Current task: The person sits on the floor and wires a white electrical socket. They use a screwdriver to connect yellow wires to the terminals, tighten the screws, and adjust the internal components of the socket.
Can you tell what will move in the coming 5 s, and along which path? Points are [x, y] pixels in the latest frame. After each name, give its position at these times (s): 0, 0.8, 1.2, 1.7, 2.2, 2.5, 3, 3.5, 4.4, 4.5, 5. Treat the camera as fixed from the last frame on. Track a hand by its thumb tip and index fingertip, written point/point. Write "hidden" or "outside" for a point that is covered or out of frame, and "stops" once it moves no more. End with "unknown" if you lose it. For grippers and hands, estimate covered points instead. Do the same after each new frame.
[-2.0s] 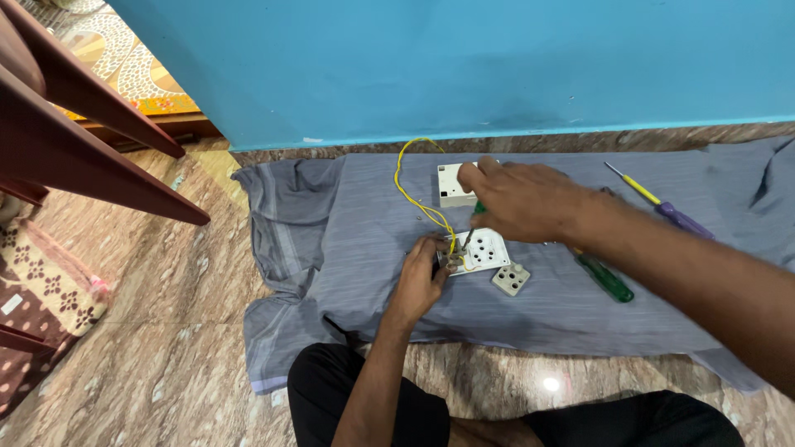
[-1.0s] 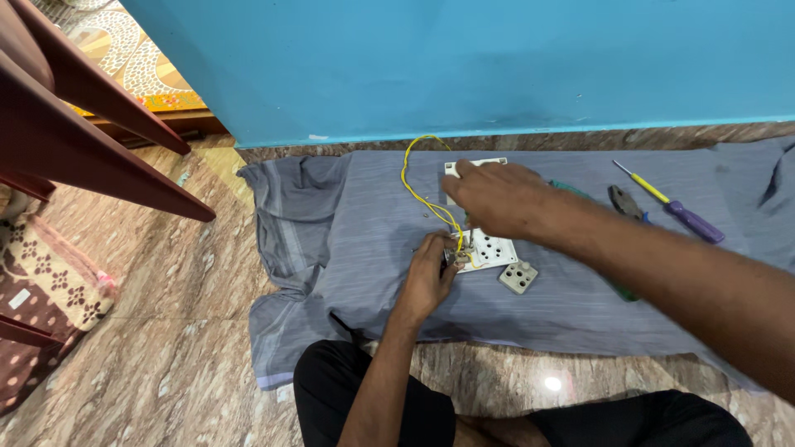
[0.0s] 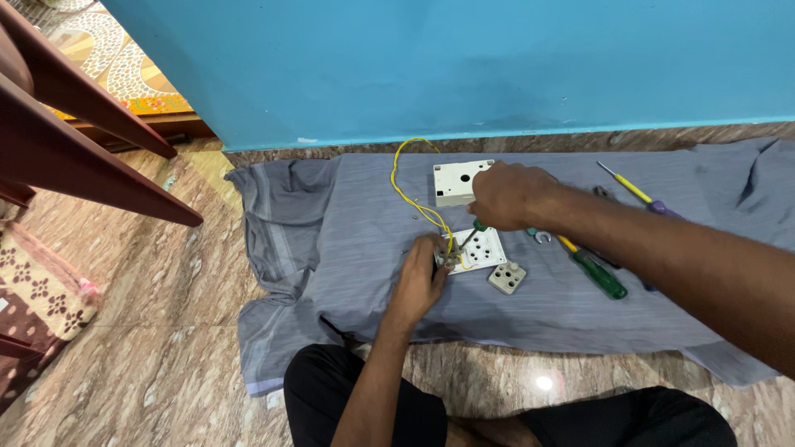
green-handled screwdriver: [479, 225] [478, 222] [466, 226] [466, 223] [464, 223] [472, 224] [475, 223] [477, 222] [465, 243] [463, 244] [461, 233]
white socket faceplate with yellow wires: [471, 251] [467, 249] [468, 246] [467, 247] [467, 248] [468, 249] [467, 253] [467, 249] [462, 250] [462, 250] [458, 261]
right hand: [470, 212]/[493, 200] [481, 232]/[498, 211] [465, 215]/[482, 202] [474, 219]/[469, 215] [464, 221]/[476, 202] [468, 217]/[487, 205] [472, 229]/[472, 225] [465, 204]/[493, 206] [500, 242]/[470, 232] [495, 244]/[474, 235] [456, 240]/[436, 234]

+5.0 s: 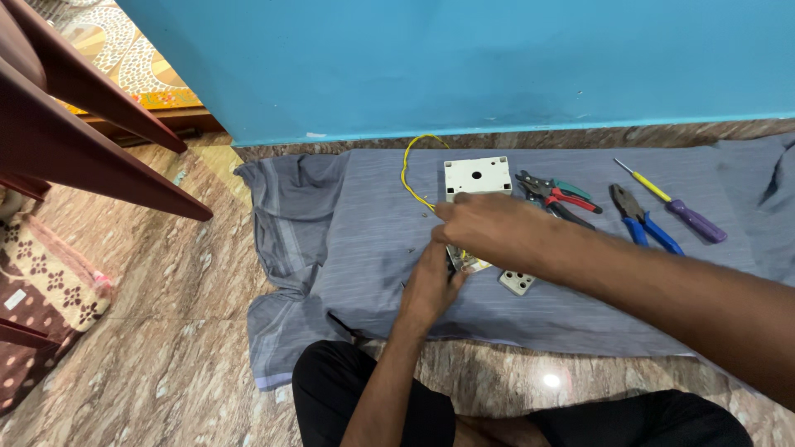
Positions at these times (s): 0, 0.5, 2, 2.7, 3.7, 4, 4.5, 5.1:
green-handled screwdriver: [478, 233] [476, 223] [514, 298] [518, 295] [501, 317] [504, 291] [504, 311] [507, 301]
right hand: [474, 241]/[453, 234] [490, 220]/[485, 211] [520, 315]/[536, 298] [533, 307]/[561, 306] [499, 341]/[520, 314] [510, 312]/[544, 308] [501, 331]/[520, 299] [496, 324]/[531, 296]

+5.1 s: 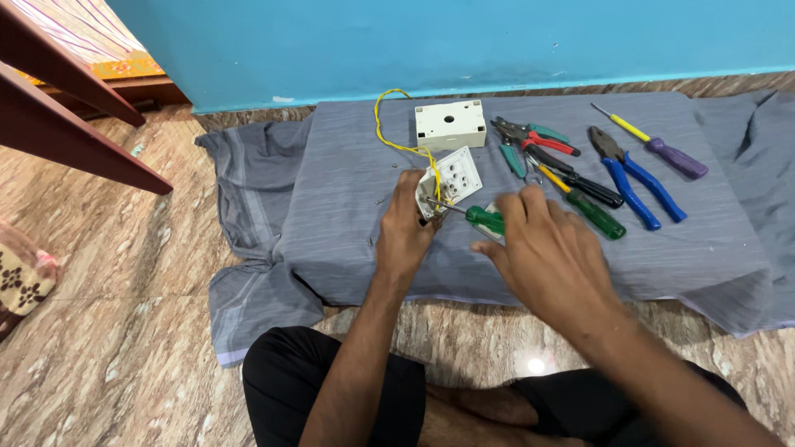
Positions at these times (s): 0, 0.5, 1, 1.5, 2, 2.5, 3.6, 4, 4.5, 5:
green-handled screwdriver: [481, 217] [474, 219] [472, 219] [484, 237] [471, 207] [473, 225] [533, 227] [513, 219] [493, 213] [494, 214]
right hand: [470, 243]/[507, 210] [476, 233]/[513, 233] [478, 244]/[508, 236] [488, 250]/[520, 254] [502, 226]/[501, 211] [475, 235]/[503, 246] [543, 242]/[552, 221] [527, 246]/[527, 218] [510, 241]/[506, 216] [525, 242]/[507, 219]

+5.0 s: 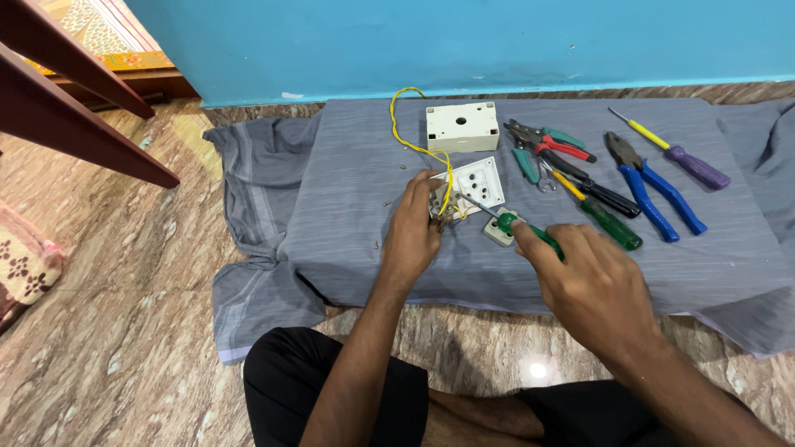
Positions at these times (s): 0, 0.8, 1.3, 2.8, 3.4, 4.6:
green-handled screwdriver: [509, 222] [490, 211] [469, 196] [519, 202] [501, 207] [508, 196]
right hand: [540, 253]/[523, 228] [527, 239]/[491, 207] [507, 194]/[502, 179] [521, 193]/[540, 223] [540, 221]/[496, 200] [508, 186]/[517, 209]

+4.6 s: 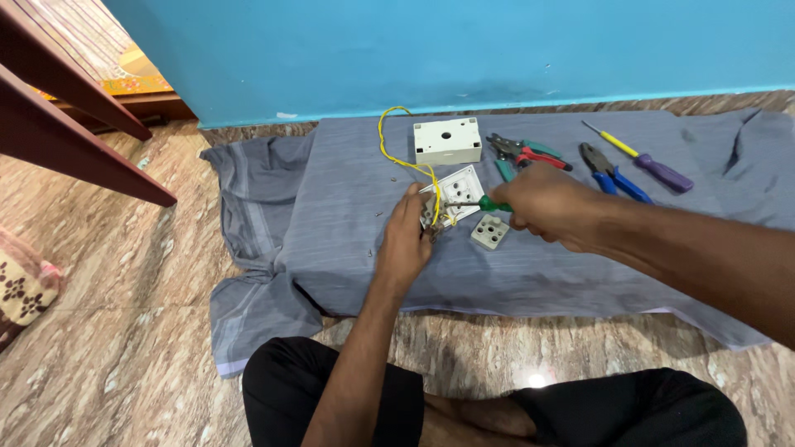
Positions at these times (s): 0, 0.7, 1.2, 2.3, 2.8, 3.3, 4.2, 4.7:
green-handled screwdriver: [488, 202] [523, 161] [521, 170] [529, 181] stops
small grey socket terminal block: [489, 231] [489, 231] [489, 231] [492, 228] [490, 169] [471, 192] [475, 193] [470, 196]
left hand: [426, 232]/[426, 192] [441, 224]/[421, 200] [442, 230]/[433, 185] [437, 226]/[438, 198] [440, 226]/[439, 187] [435, 222]/[440, 215] [435, 227]/[432, 198] [446, 230]/[443, 211]
right hand: [492, 195]/[502, 216] [529, 171]/[525, 174] [518, 185]/[525, 184] [477, 246]/[499, 212] [481, 188]/[491, 153] [466, 213]/[471, 173] stops

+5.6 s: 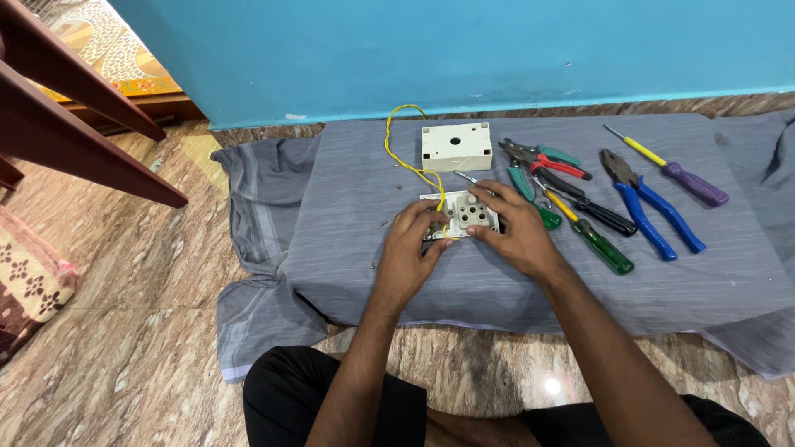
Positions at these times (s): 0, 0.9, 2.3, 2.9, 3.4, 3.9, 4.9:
white plastic mounting box: [456, 147] [456, 147] [456, 147] [456, 147] [456, 147] [456, 147] [345, 167]
left hand: [453, 244]/[445, 219] [455, 258]/[444, 195] [478, 239]/[469, 167] [420, 213]/[397, 179] [457, 227]/[445, 185] [430, 177]/[410, 132] [350, 183]/[323, 144]
right hand: [467, 233]/[469, 188] [486, 207]/[486, 181] [496, 207]/[499, 174] [484, 218]/[492, 176] [475, 222]/[497, 168] [479, 229]/[486, 186] [476, 222]/[484, 188]

